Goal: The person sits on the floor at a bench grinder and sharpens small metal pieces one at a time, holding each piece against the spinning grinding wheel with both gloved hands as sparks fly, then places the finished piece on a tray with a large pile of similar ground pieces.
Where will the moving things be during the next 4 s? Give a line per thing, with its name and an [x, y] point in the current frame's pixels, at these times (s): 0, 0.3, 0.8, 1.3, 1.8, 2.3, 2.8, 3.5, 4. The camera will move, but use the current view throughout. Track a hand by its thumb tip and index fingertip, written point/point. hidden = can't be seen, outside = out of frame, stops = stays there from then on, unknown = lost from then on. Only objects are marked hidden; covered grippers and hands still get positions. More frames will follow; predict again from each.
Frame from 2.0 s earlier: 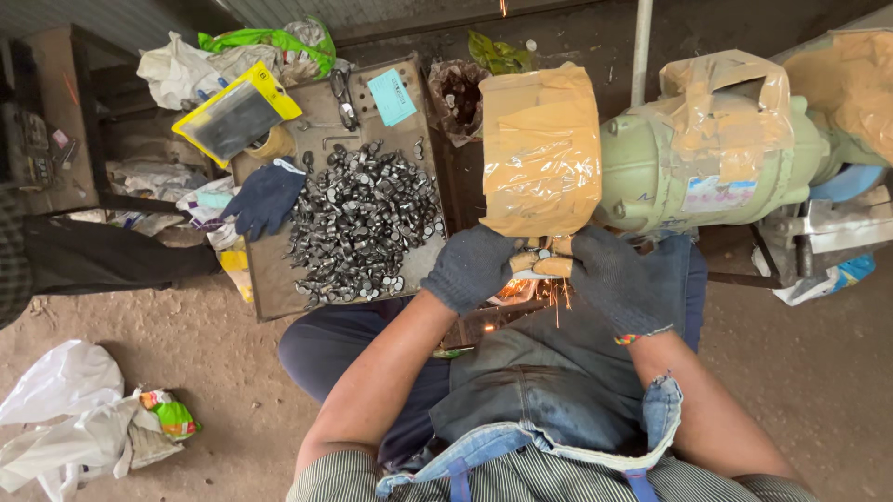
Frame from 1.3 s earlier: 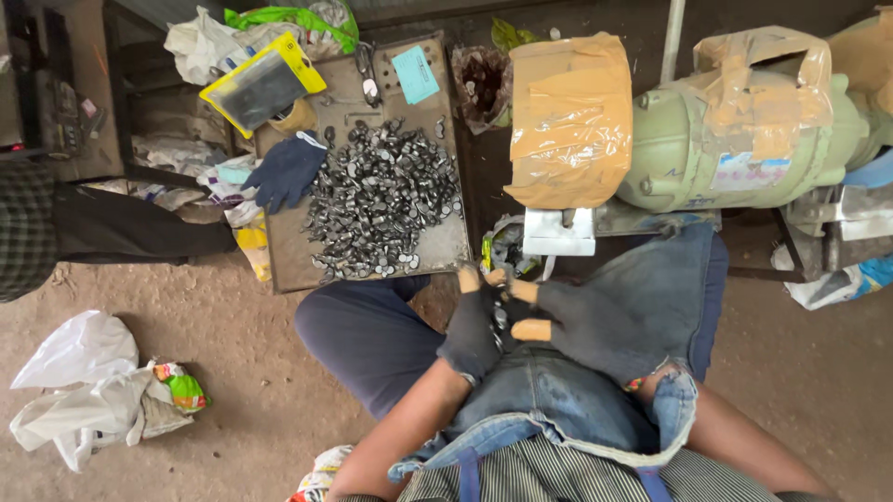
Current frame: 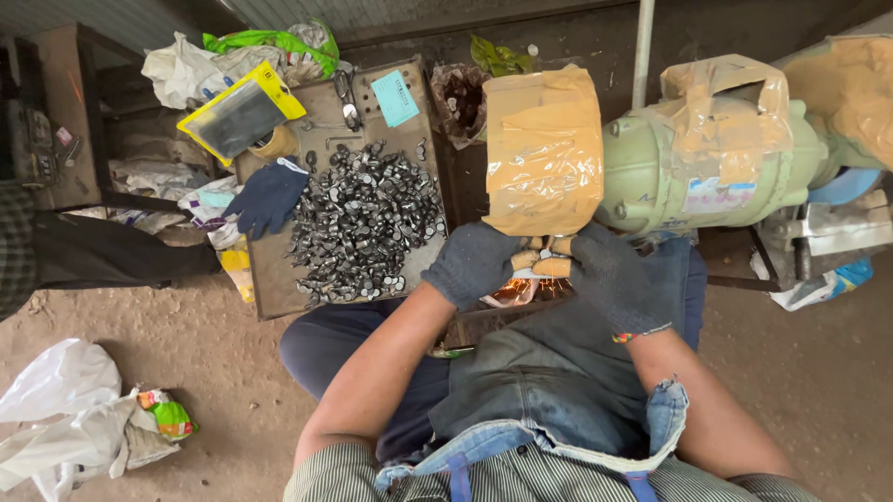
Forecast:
small metal piece: hidden hidden [514, 318] [550, 250] [545, 250] hidden hidden hidden hidden
small metal piece: hidden hidden hidden hidden hidden hidden [491, 303] [552, 252] [546, 249]
left hand: [520, 259]/[525, 244] [528, 273]/[526, 258] [498, 312]/[503, 286] [536, 250]/[534, 227] [532, 264]/[532, 248] [393, 262]/[385, 240] [487, 311]/[480, 273] [537, 254]/[534, 229] [527, 257]/[533, 235]
right hand: [550, 267]/[545, 244] [554, 278]/[552, 261] [515, 348]/[514, 306] [549, 264]/[558, 243] [547, 266]/[563, 247] [535, 312]/[541, 297] [528, 347]/[525, 304] [552, 265]/[561, 244] [556, 264]/[555, 241]

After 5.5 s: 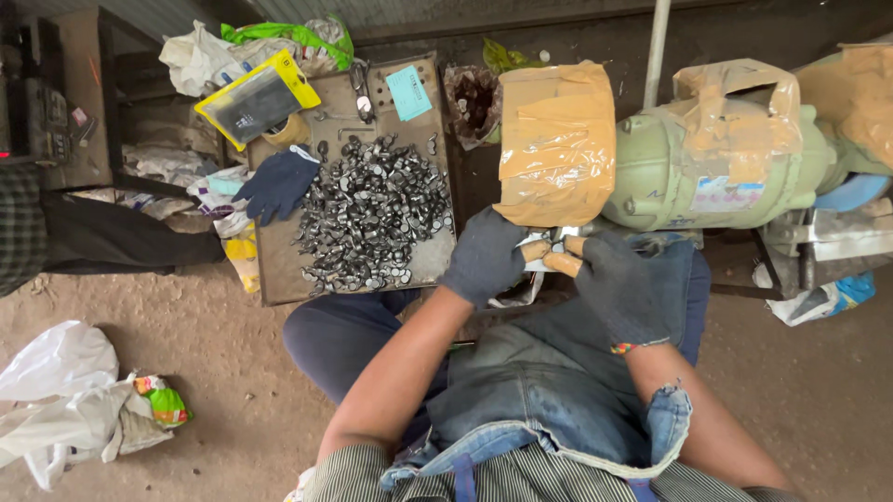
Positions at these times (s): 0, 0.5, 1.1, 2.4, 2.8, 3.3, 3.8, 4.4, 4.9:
small metal piece: hidden hidden hidden hidden hidden [541, 314] [559, 251] [560, 248] [552, 241]
left hand: [544, 248]/[537, 226] [539, 258]/[540, 239] [386, 262]/[370, 246] [538, 279]/[538, 265] [415, 240]/[382, 228] [533, 318]/[536, 287] [541, 253]/[535, 229] [545, 253]/[541, 238] [544, 253]/[542, 235]
right hand: [558, 260]/[567, 244] [558, 256]/[566, 238] [537, 316]/[542, 297] [558, 285]/[568, 265] [534, 308]/[539, 294] [555, 300]/[535, 301] [553, 265]/[564, 246] [567, 259]/[572, 241] [551, 255]/[564, 237]

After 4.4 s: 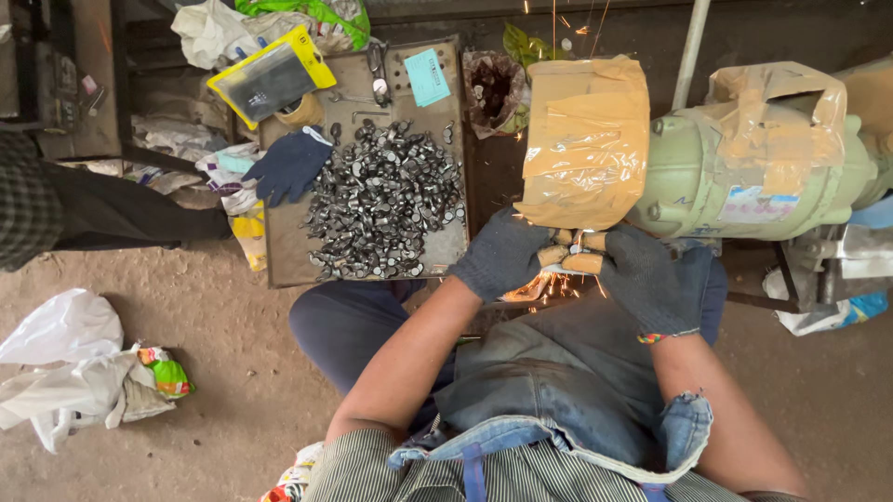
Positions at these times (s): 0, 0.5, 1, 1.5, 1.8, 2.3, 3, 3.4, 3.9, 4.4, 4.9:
small metal piece: hidden hidden hidden [585, 295] [572, 253] [566, 244] hidden hidden hidden hidden hidden
small metal piece: hidden hidden hidden hidden hidden hidden hidden [535, 307] [571, 247] [566, 246] hidden
left hand: [559, 252]/[556, 237] [558, 252]/[558, 234] [387, 219]/[384, 195] [551, 323]/[572, 298] [550, 257]/[544, 229] [553, 250]/[548, 236] [410, 195]/[399, 167] [522, 307]/[521, 279] [557, 245]/[559, 227] [544, 253]/[549, 239] [423, 205]/[419, 181]
right hand: [581, 260]/[587, 242] [565, 255]/[580, 237] [553, 306]/[560, 287] [559, 307]/[551, 284] [569, 267]/[586, 249] [567, 255]/[578, 236] [551, 310]/[558, 291] [553, 309]/[540, 299] [573, 261]/[580, 243] [565, 260]/[576, 238] [545, 313]/[551, 295]

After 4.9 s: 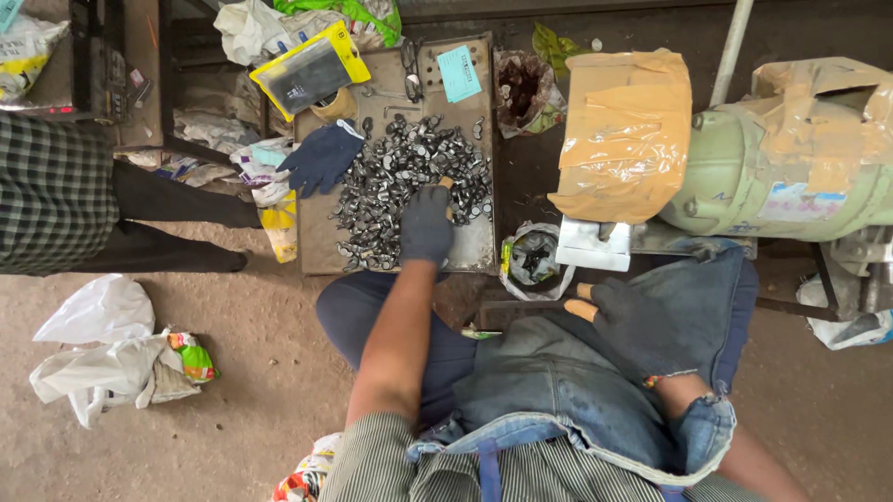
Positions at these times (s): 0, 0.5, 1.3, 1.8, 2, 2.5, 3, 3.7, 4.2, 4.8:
small metal piece: hidden [586, 293] [597, 246] hidden hidden hidden hidden hidden hidden hidden
small metal piece: hidden hidden hidden hidden hidden [574, 285] [603, 243] [600, 249] [598, 274] hidden
left hand: [451, 199]/[448, 176] [568, 299]/[580, 286] [582, 248]/[583, 229] [526, 283]/[534, 268] [445, 208]/[444, 184] [566, 282]/[565, 271] [591, 245]/[595, 222] [587, 251]/[590, 231] [568, 290]/[577, 268] [434, 200]/[439, 182]
right hand: [570, 310]/[577, 292] [590, 303]/[573, 299] [608, 250]/[610, 227] [574, 313]/[580, 294] [567, 314]/[575, 297] [568, 314]/[580, 273] [598, 259]/[611, 239] [595, 262]/[607, 243] [593, 294]/[604, 275] [571, 309]/[579, 291]

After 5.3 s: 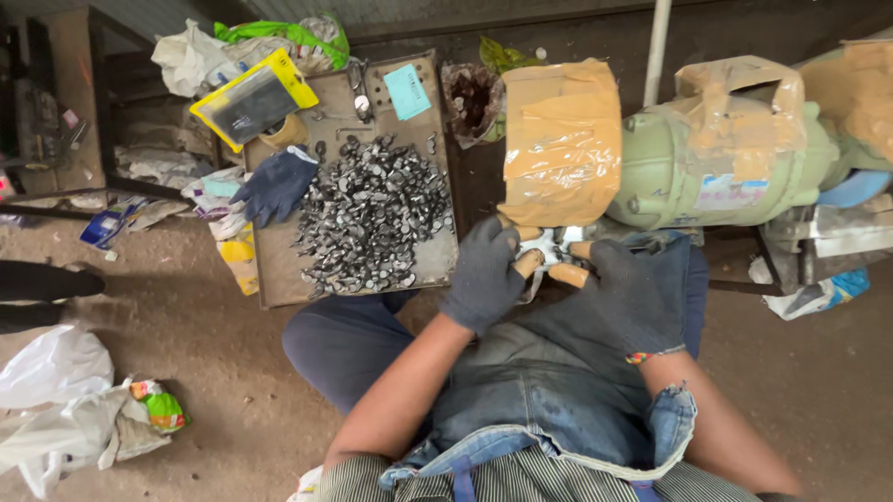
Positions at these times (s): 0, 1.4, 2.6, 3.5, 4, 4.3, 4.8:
small metal piece: hidden hidden [548, 307] [555, 248] hidden hidden hidden
left hand: [538, 258]/[534, 232] [540, 250]/[539, 236] [522, 334]/[534, 296] [541, 263]/[542, 245] [399, 238]/[394, 220] [449, 267]/[431, 251] [541, 254]/[536, 220]
right hand: [559, 281]/[565, 257] [572, 253]/[569, 235] [545, 300]/[532, 290] [558, 268]/[572, 248] [540, 306]/[547, 294] [536, 320]/[545, 290] [557, 270]/[570, 250]

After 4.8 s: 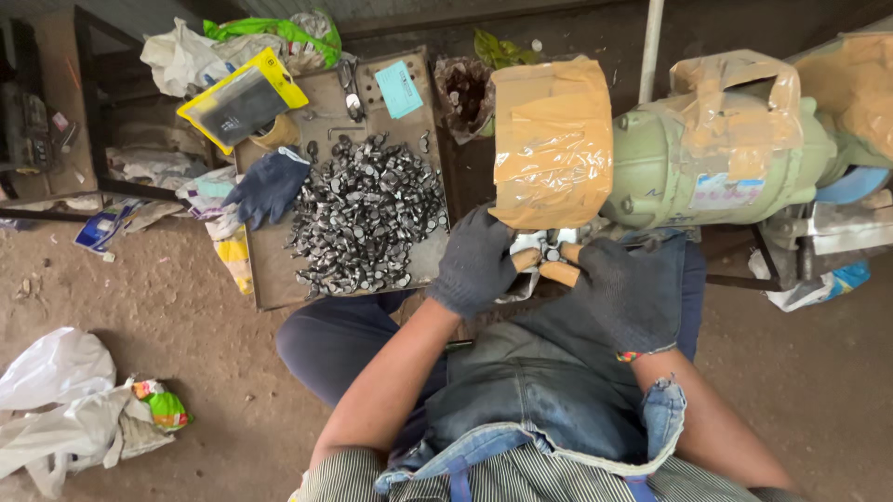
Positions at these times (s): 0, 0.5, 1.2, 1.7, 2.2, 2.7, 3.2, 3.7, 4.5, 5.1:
small metal piece: hidden hidden hidden [510, 306] [554, 247] [551, 250] hidden hidden hidden hidden
small metal piece: hidden hidden hidden hidden hidden hidden hidden [540, 300] [545, 246] hidden
left hand: [535, 255]/[529, 220] [536, 258]/[530, 243] [402, 249]/[403, 221] [509, 322]/[511, 277] [536, 247]/[535, 233] [533, 264]/[532, 247] [394, 229]/[387, 209] [519, 303]/[524, 287] [534, 252]/[535, 236] [404, 246]/[398, 227]
right hand: [551, 270]/[564, 250] [571, 260]/[569, 243] [535, 300]/[545, 290] [522, 351]/[514, 306] [560, 261]/[567, 245] [558, 271]/[571, 253] [531, 308]/[538, 294] [538, 321]/[540, 293] [573, 251]/[568, 235] [533, 314]/[540, 299]

